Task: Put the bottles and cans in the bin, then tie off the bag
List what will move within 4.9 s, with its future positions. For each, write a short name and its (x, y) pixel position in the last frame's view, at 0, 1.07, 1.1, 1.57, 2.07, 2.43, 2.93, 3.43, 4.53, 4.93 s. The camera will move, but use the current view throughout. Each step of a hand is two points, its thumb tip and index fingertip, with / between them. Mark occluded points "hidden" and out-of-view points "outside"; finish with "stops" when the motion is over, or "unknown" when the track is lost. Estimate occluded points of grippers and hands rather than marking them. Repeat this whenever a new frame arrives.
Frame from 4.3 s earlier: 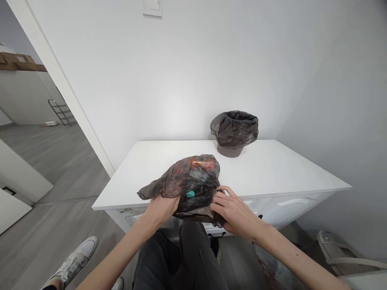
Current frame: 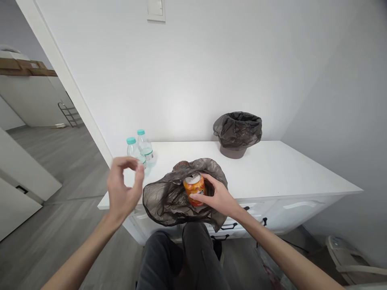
dark translucent trash bag: (181, 193) (185, 192) (186, 192) (188, 190) (190, 192) (190, 192) (189, 193) (187, 193) (187, 206) (194, 194)
orange drink can: (194, 188) (127, 174) (127, 174) (131, 172) stops
orange drink can: hidden hidden hidden (178, 173) (183, 187) (173, 195) (120, 189) (119, 184) stops
left hand: (149, 171)/(143, 167) (141, 178)/(124, 174) (141, 177)/(124, 174) (145, 176)/(127, 171) (150, 197)/(142, 188) (177, 208)/(168, 182) (133, 190)/(117, 186) (128, 196)/(106, 191) (141, 209)/(149, 213) (191, 219)/(201, 195)
right hand: (193, 196)/(194, 177) (185, 198)/(179, 181) (185, 195)/(178, 178) (187, 180)/(173, 174) (185, 192)/(189, 178) (190, 201)/(190, 179) (200, 194)/(199, 181) (217, 198)/(213, 184) (205, 183)/(200, 173) (212, 186)/(210, 177)

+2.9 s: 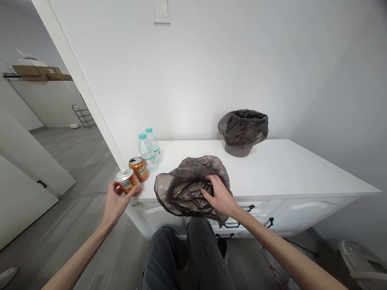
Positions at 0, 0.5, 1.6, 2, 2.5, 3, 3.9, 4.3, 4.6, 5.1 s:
dark translucent trash bag: (192, 188) (190, 187) (191, 200) (198, 189) (212, 178) (206, 182) (207, 176) (211, 181) (203, 178) (203, 180)
left hand: (140, 184)/(125, 180) (135, 189)/(115, 183) (147, 201)/(155, 205) (194, 211)/(203, 189) (199, 201)/(202, 181) (176, 199)/(188, 193) (195, 173)/(194, 160) (204, 198)/(213, 192) (184, 192)/(189, 177) (189, 194)/(195, 192)
right hand: (204, 189)/(202, 177) (220, 192)/(216, 179) (208, 179)/(204, 169) (216, 182)/(214, 174) (233, 188)/(232, 171) (250, 195)/(238, 187) (235, 193)/(233, 187) (217, 173)/(215, 163) (202, 154)/(205, 148) (218, 196)/(209, 188)

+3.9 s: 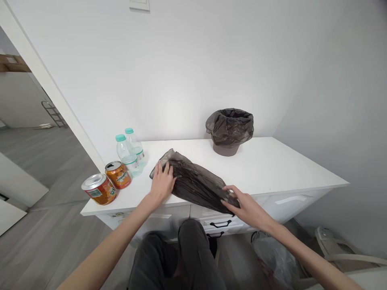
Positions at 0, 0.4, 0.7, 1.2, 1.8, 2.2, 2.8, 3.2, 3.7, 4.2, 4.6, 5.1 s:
dark translucent trash bag: (195, 182) (198, 188) (187, 185) (189, 186) (188, 182) (186, 180) (182, 184) (193, 179) (232, 169) (239, 168) (241, 167) (241, 165)
left hand: (182, 178)/(181, 164) (192, 205)/(201, 197) (169, 202)/(175, 185) (176, 202)/(182, 200) (190, 184)/(192, 175) (186, 187)/(191, 176) (177, 185)/(180, 176) (175, 182)/(176, 171) (173, 181)/(173, 171) (173, 183)/(174, 173) stops
right hand: (223, 200)/(222, 193) (203, 182)/(202, 169) (188, 160)/(192, 152) (207, 203)/(197, 194) (197, 180)/(197, 178) (179, 182)/(174, 172) (181, 186)/(183, 175) (191, 183)/(191, 173) (229, 173)/(232, 165) (238, 174)/(242, 166) (234, 173)/(239, 167) (236, 172)/(241, 165)

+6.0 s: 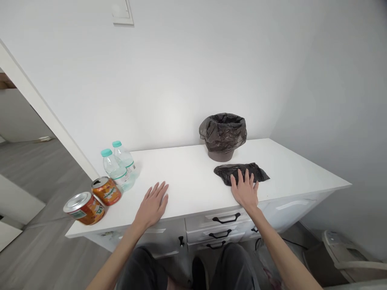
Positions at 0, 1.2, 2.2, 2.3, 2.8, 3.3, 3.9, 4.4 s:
dark translucent trash bag: (223, 131) hidden (170, 162) (167, 160) (168, 156) stops
small brown plastic bin: (222, 146) hidden (177, 175) (175, 174) stops
clear bottle with teal cap: (125, 160) (125, 160) (125, 160) (125, 160) (124, 165) (119, 105) (166, 151) hidden
clear bottle with teal cap: (116, 170) (116, 170) (116, 170) (116, 170) (116, 170) (116, 170) (116, 170) (111, 179)
left hand: (167, 197)/(169, 186) (165, 203)/(169, 192) (138, 211)/(146, 203) (129, 197)/(135, 190) (123, 150)/(122, 145) (102, 91)/(102, 76) (157, 139)/(158, 133) (106, 163)/(111, 155)

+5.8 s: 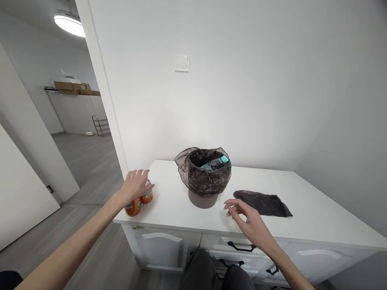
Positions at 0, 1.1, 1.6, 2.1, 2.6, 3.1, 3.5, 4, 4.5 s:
dark translucent trash bag: (205, 170) (205, 170) (205, 170) (205, 170) (205, 170) (205, 170) (205, 170) (203, 169) (205, 162)
orange drink can: (146, 193) (199, 153) (200, 167) (200, 167) (200, 167) hidden hidden hidden hidden
orange drink can: (132, 207) (132, 207) (132, 207) (132, 202) (146, 169) (195, 146) (201, 156) (197, 158) (197, 158)
left hand: (153, 181)/(152, 171) (202, 157)/(203, 135) (195, 158)/(193, 146) (139, 197)/(136, 185) (152, 172)/(140, 158) (200, 149)/(195, 135) (206, 155)/(207, 146) (187, 149)/(184, 154) (187, 140)/(181, 145)
right hand: (229, 207)/(225, 205) (223, 204)/(221, 202) (223, 204)/(221, 204) (224, 206)/(221, 206) (223, 204)/(221, 204) (221, 201)/(219, 203) (222, 203)/(220, 204) (229, 169)/(224, 170) (231, 150)/(230, 152)

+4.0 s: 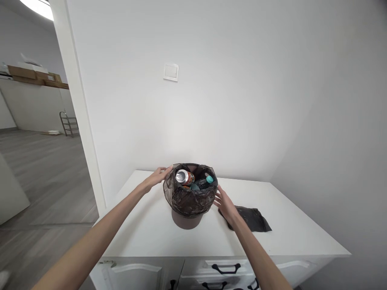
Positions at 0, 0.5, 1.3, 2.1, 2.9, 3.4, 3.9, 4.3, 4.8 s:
dark translucent trash bag: (190, 189) (194, 183) (194, 163) (194, 155) (193, 144) (194, 123) (176, 241) (184, 238) (176, 246)
clear bottle with teal cap: (203, 184) (203, 184) (206, 166) hidden hidden hidden hidden hidden hidden
orange drink can: (185, 177) (185, 177) (188, 167) (194, 166) hidden hidden hidden hidden hidden
left hand: (174, 167)/(170, 171) (175, 158)/(168, 163) (167, 130)/(162, 138) (165, 121)/(162, 128) (165, 126)/(163, 131) (123, 91)/(124, 102) (112, 165)/(100, 166) (121, 178)/(118, 184) (134, 177)/(123, 187)
right hand: (218, 188)/(212, 188) (220, 169)/(219, 171) (229, 140)/(230, 143) (223, 130)/(221, 132) (222, 109)/(220, 114) (271, 72)/(265, 76) (260, 149)/(262, 154) (269, 167)/(272, 190) (223, 182)/(223, 192)

